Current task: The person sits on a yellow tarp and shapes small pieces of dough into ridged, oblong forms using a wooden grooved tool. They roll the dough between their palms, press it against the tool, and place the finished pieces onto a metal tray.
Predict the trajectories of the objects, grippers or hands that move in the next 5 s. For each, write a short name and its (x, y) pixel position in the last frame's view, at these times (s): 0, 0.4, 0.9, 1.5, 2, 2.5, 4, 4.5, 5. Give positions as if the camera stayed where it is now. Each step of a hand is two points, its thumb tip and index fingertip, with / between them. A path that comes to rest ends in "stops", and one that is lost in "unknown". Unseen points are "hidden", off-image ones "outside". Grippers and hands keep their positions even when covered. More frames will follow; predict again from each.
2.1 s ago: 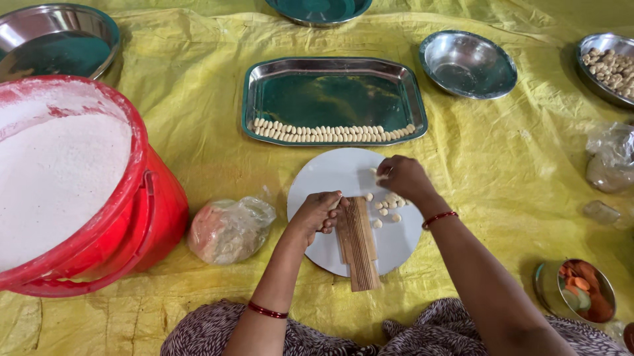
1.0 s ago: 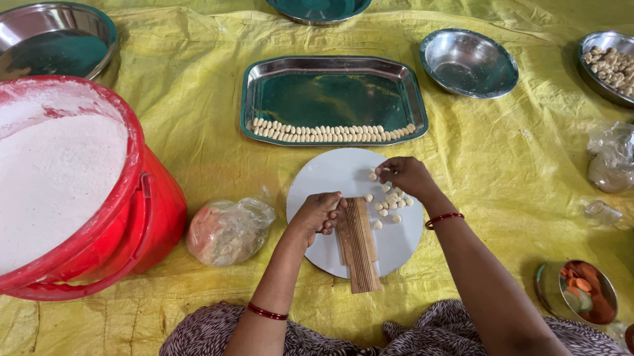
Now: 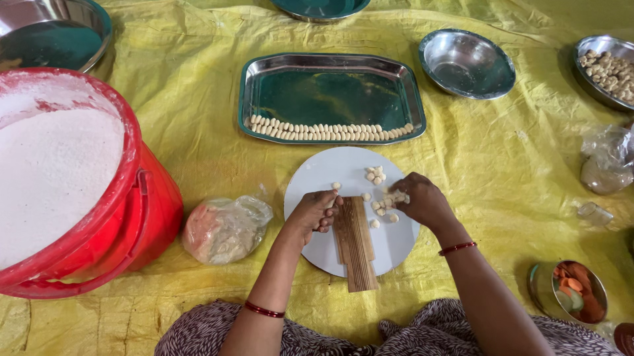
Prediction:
strip of pale dough: (331, 202) (332, 204) (332, 204) (332, 204) (333, 204) (331, 206) hidden (339, 214) (331, 230)
left hand: (336, 191)/(337, 205) (336, 194)/(338, 208) (337, 194)/(337, 208) (336, 194)/(336, 208) (337, 195)/(337, 210) (336, 195)/(337, 210) (338, 195)/(338, 210) (346, 202)/(354, 204) (349, 217)/(344, 199)
right hand: (395, 207)/(394, 192) (403, 189)/(402, 180) (393, 204)/(398, 189) (414, 181)/(410, 177) (407, 184)/(402, 178) (407, 188)/(406, 180) (420, 198)/(417, 194) (385, 210)/(380, 194) (349, 222)/(346, 210)

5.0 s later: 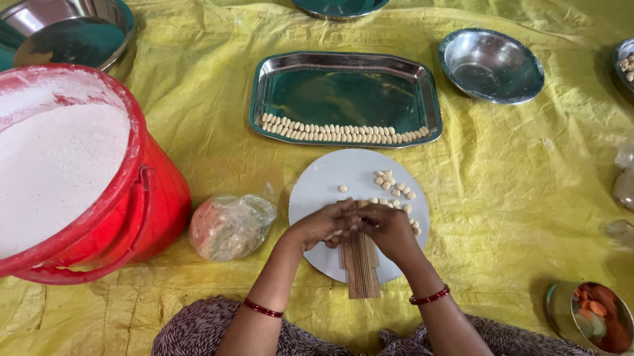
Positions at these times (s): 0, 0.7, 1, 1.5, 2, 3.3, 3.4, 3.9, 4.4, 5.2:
strip of pale dough: (337, 232) (344, 225) (330, 198) (344, 215) (343, 229) (340, 218) (343, 220) (350, 229) (339, 231) (334, 200)
left hand: (356, 220)/(353, 201) (356, 219)/(350, 228) (330, 187)/(332, 204) (352, 205)/(344, 192) (357, 214)/(351, 229) (351, 202)/(345, 191) (355, 204)/(348, 191) (363, 215)/(360, 233) (355, 222)/(343, 234) (336, 186)/(345, 184)
right hand: (355, 226)/(353, 213) (361, 229)/(362, 228) (412, 191)/(402, 201) (394, 198)/(392, 187) (362, 220)/(358, 212) (408, 186)/(405, 178) (385, 204)/(381, 187) (362, 218)/(362, 211) (357, 231)/(360, 226) (412, 195)/(423, 191)

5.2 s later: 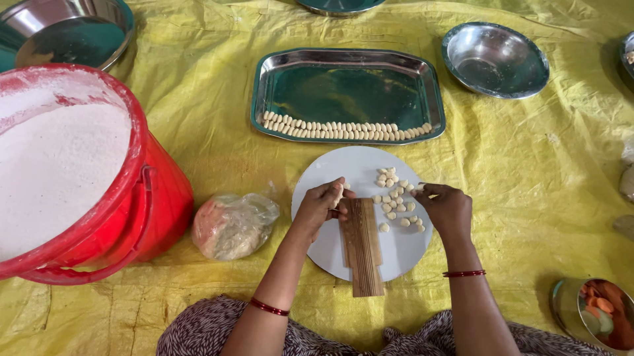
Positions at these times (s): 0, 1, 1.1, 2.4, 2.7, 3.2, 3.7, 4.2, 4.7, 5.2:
strip of pale dough: (337, 197) (355, 218) (354, 220) (337, 194) (342, 201) (350, 213) (351, 226) (346, 229) (350, 226) (334, 198)
left hand: (338, 183)/(347, 181) (363, 203)/(370, 200) (363, 209)/(370, 203) (337, 181)/(347, 194) (343, 187)/(354, 196) (358, 202)/(352, 189) (363, 214)/(369, 208) (359, 218)/(351, 234) (359, 222)/(355, 231) (336, 179)/(343, 193)
right hand: (415, 192)/(427, 188) (368, 222)/(361, 199) (366, 223)/(360, 202) (431, 182)/(428, 189) (423, 188)/(429, 187) (376, 213)/(369, 193) (363, 221)/(357, 209) (361, 233)/(345, 204) (365, 230)/(367, 231) (442, 195)/(438, 199)

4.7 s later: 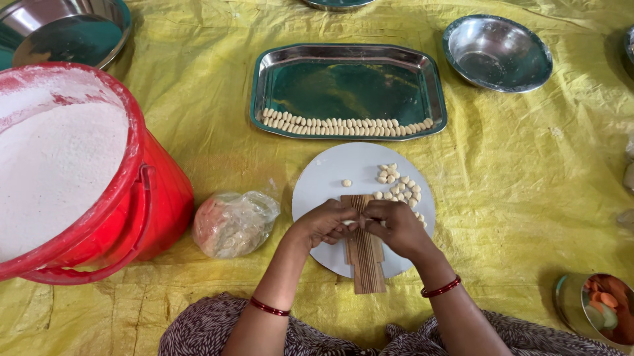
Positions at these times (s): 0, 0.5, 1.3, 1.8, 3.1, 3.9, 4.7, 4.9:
strip of pale dough: (350, 222) (333, 194) (346, 212) (356, 224) (355, 219) hidden (351, 208) (352, 208)
left hand: (359, 218)/(355, 227) (336, 175)/(343, 190) (365, 207)/(366, 207) (367, 211)/(360, 229) (367, 207)/(372, 209) (365, 213)/(363, 226) (357, 193)/(366, 200) (359, 195)/(365, 191)
right hand: (365, 227)/(367, 227) (443, 191)/(439, 195) (363, 221)/(353, 202) (370, 223)/(361, 210) (377, 219)/(370, 199) (370, 224)/(363, 211) (429, 195)/(435, 193) (429, 189)/(433, 186)

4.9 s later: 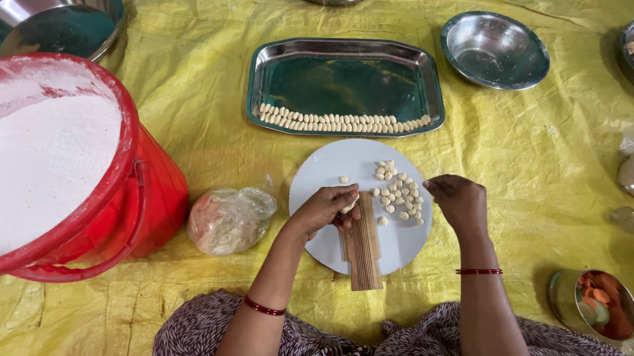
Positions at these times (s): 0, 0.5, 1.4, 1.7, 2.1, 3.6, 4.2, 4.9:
strip of pale dough: (350, 205) (350, 220) (345, 202) (344, 197) (360, 209) (336, 194) stops
left hand: (357, 192)/(362, 188) (364, 207)/(362, 217) (326, 172)/(331, 186) (347, 185)/(357, 185) (362, 201)/(359, 186) (340, 187)/(347, 193) (341, 194)/(344, 189) (342, 192)/(348, 184)
right hand: (426, 185)/(430, 183) (362, 215)/(356, 205) (407, 201)/(394, 204) (416, 191)/(421, 182) (367, 219)/(360, 197) (386, 199)/(379, 208) (382, 196)/(377, 185) (384, 191)/(379, 184)

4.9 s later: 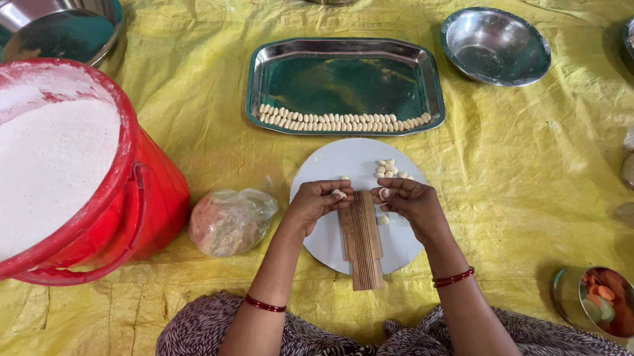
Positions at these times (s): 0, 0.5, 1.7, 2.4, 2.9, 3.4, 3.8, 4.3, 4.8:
strip of pale dough: (338, 194) (347, 200) (305, 208) stops
left hand: (341, 192)/(348, 184) (347, 192)/(352, 196) (339, 184)/(379, 180) (302, 177)/(335, 159) outside/(380, 350) (362, 276)/(372, 275) (337, 242)/(383, 238) (351, 252)/(389, 209) (368, 247)/(390, 210)
right hand: (385, 191)/(380, 183) (381, 195)/(376, 189) (347, 220)/(356, 206) (413, 241)/(422, 244) (406, 317)/(410, 307) (389, 341)/(391, 327) (355, 308)/(373, 265) (313, 352)/(331, 242) (322, 324)/(351, 219)

